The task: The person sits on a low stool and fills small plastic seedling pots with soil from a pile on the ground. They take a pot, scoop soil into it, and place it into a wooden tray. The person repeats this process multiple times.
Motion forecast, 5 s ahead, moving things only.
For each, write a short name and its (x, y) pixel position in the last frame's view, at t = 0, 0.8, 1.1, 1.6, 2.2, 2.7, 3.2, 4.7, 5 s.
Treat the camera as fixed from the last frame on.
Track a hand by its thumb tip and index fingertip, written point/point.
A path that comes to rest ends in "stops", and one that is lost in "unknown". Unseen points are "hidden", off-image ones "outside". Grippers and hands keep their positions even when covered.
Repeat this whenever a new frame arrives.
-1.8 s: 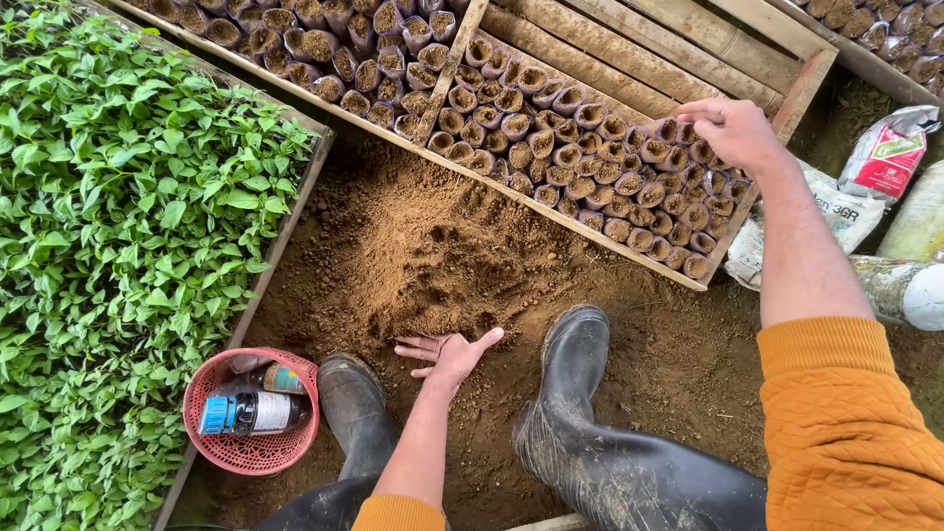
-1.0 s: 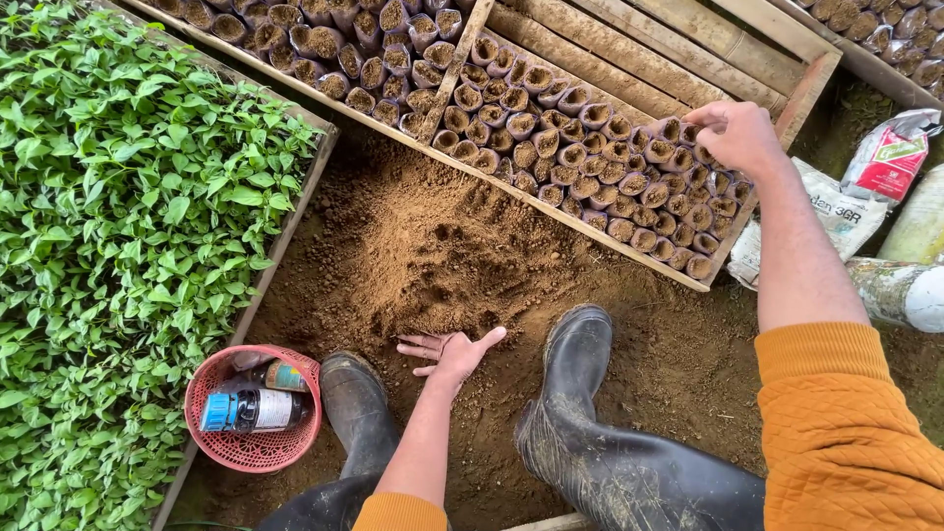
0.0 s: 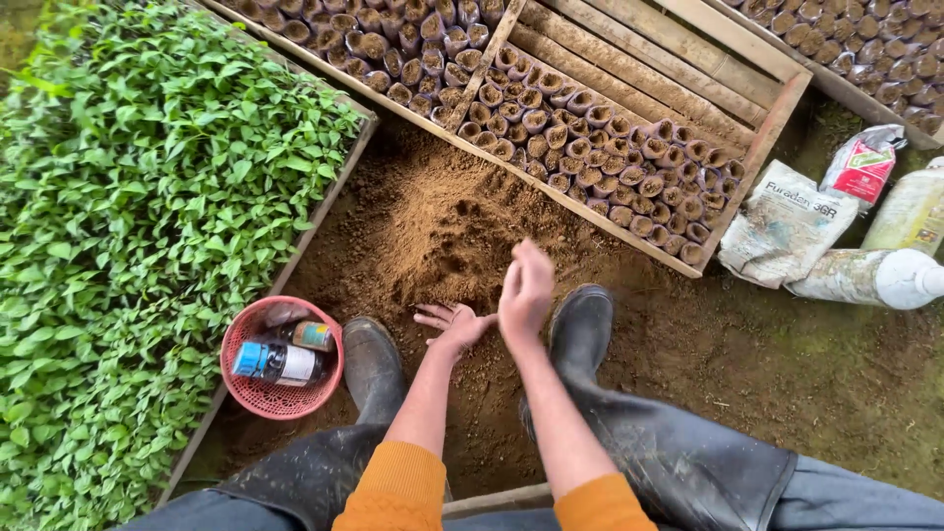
small clear plastic seedling pot: hidden hidden hidden hidden hidden hidden (246, 376) (248, 360) (221, 358)
left hand: (505, 318)/(438, 302) (435, 293)/(450, 283) (405, 288)/(445, 276) (192, 319)/(208, 311) (242, 401)/(244, 383) (260, 372)/(255, 372) (235, 384)/(237, 381) (247, 361)/(233, 346) (221, 364)/(216, 356)
right hand: (519, 262)/(513, 249) (455, 345)/(438, 318) (451, 348)/(425, 323) (354, 338)/(342, 337) (273, 385)/(253, 341) (273, 385)/(258, 343) (263, 370)/(235, 325) (300, 346)/(280, 316) (294, 338)/(269, 326)

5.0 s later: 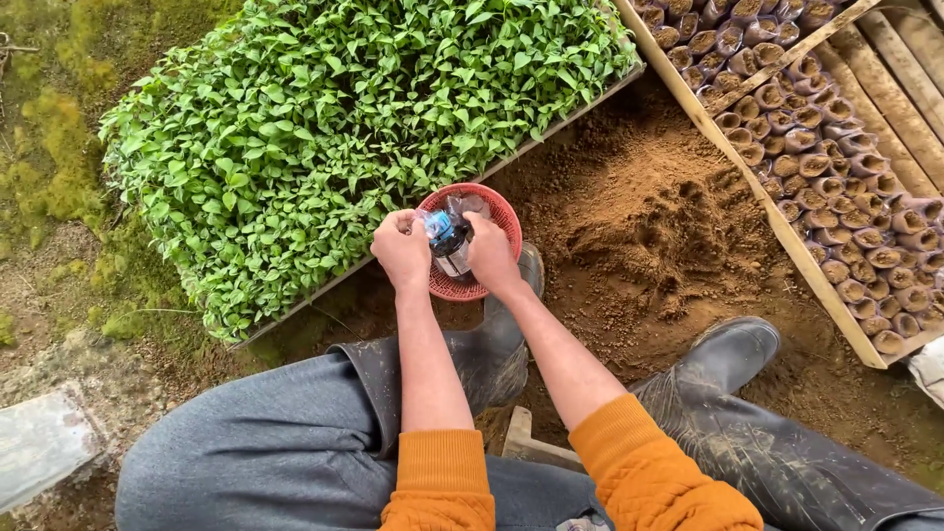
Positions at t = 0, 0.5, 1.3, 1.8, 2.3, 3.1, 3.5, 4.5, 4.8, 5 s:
small clear plastic seedling pot: (420, 220) (492, 201) (757, 230) (758, 233) (742, 220) (692, 207) (635, 170) (682, 236) (663, 238) (665, 245)
left hand: (418, 225)/(416, 216) (487, 190)/(485, 189) (772, 201)/(774, 202) (761, 228)/(760, 190) (746, 219)/(736, 186) (689, 199)/(662, 165) (631, 175)/(599, 151) (691, 285)/(673, 276) (670, 283)/(653, 266) (667, 286)/(654, 273)
right hand: (476, 235)/(462, 214) (537, 212)/(514, 190) (765, 238)/(736, 240) (779, 237)/(745, 238) (760, 224)/(745, 222) (694, 246)/(715, 217) (627, 252)/(647, 221) (731, 248)/(726, 227) (667, 265)/(667, 246) (687, 253)/(693, 238)

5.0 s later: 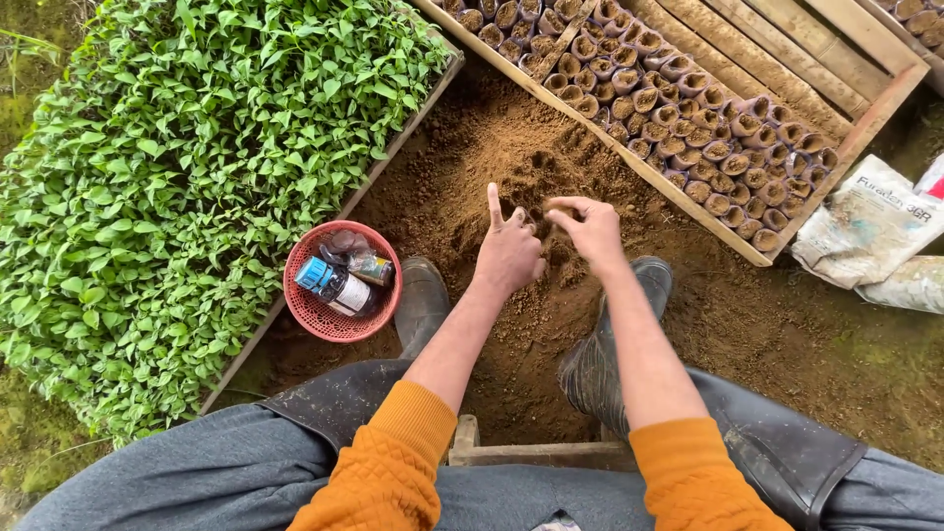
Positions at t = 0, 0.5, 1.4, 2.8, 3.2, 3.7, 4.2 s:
small clear plastic seedling pot: (524, 221) (521, 213) (523, 194) (529, 222) (529, 216) (529, 225) (528, 225)
right hand: (545, 222)/(545, 206) (552, 236)/(545, 220) (510, 276)/(519, 284) (545, 224)/(543, 210) (554, 232)/(519, 216) (570, 239)/(547, 209) (545, 237)/(540, 213)

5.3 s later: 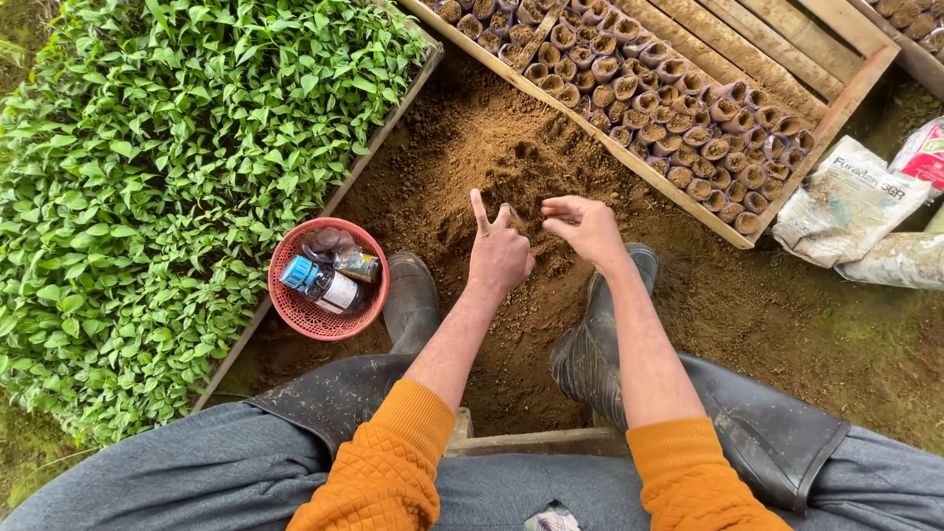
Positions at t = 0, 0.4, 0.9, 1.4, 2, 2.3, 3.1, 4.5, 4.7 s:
small clear plastic seedling pot: (512, 218) (512, 222) (516, 217) (531, 206) (530, 212) (525, 212) (495, 213) (512, 215) (505, 211)
left hand: (520, 253)/(511, 253) (529, 257)/(512, 253) (528, 243)/(512, 248) (499, 216)/(504, 208) (521, 190)/(542, 205) (516, 189)/(535, 201) (483, 192)/(503, 203) (521, 189)/(535, 197) (508, 185)/(521, 196)
right hand: (543, 228)/(544, 202) (541, 236)/(546, 231) (540, 236)/(521, 216) (532, 215)/(530, 217) (559, 206)/(547, 205) (548, 235)/(524, 215) (532, 231)/(525, 217) (517, 220)/(515, 216) (559, 192)/(566, 172)

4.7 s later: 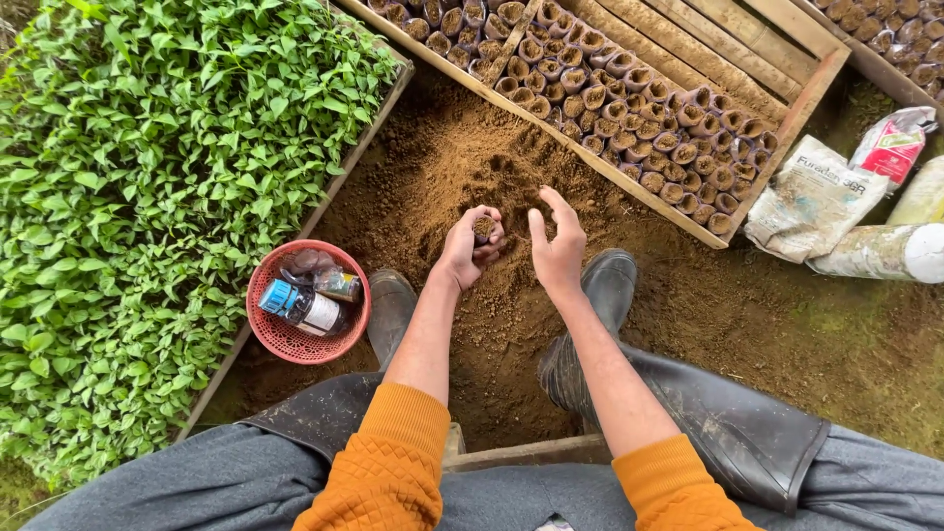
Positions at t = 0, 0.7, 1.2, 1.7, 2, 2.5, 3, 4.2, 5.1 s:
left hand: (485, 204)/(499, 214) (474, 199)/(501, 212) (491, 196)/(510, 215) (491, 206)/(516, 219) (478, 207)/(505, 220) (467, 208)/(491, 217) (491, 207)/(506, 220) (465, 213)/(486, 222) (501, 214)/(519, 230)
right hand: (535, 210)/(542, 190) (514, 224)/(511, 214) (498, 239)/(497, 216) (525, 241)/(491, 221) (540, 237)/(521, 202) (519, 239)/(513, 233) (529, 227)/(512, 211) (509, 257)/(497, 242) (524, 244)/(497, 222)

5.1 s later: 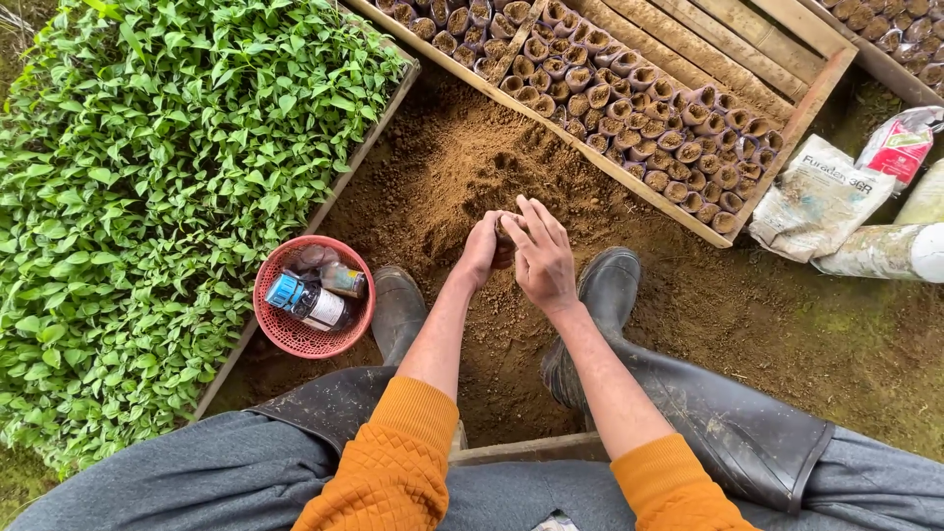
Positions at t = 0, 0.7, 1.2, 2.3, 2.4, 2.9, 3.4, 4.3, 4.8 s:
small clear plastic seedling pot: (501, 236) (499, 229) (478, 226) (500, 231) (499, 231) (496, 238) (503, 229) stops
left hand: (506, 210)/(524, 226) (495, 210)/(515, 222) (471, 209)/(493, 218) (499, 215)/(514, 224) (499, 216)/(515, 225) (497, 224)/(513, 232) (505, 206)/(521, 214) stops
right hand: (528, 240)/(502, 218) (542, 238)/(529, 203) (522, 243)/(512, 235) (521, 241)/(494, 224) (524, 241)/(498, 223) (517, 247)/(495, 239) (526, 238)/(503, 227) (539, 235)/(516, 204) (531, 228)/(512, 226)

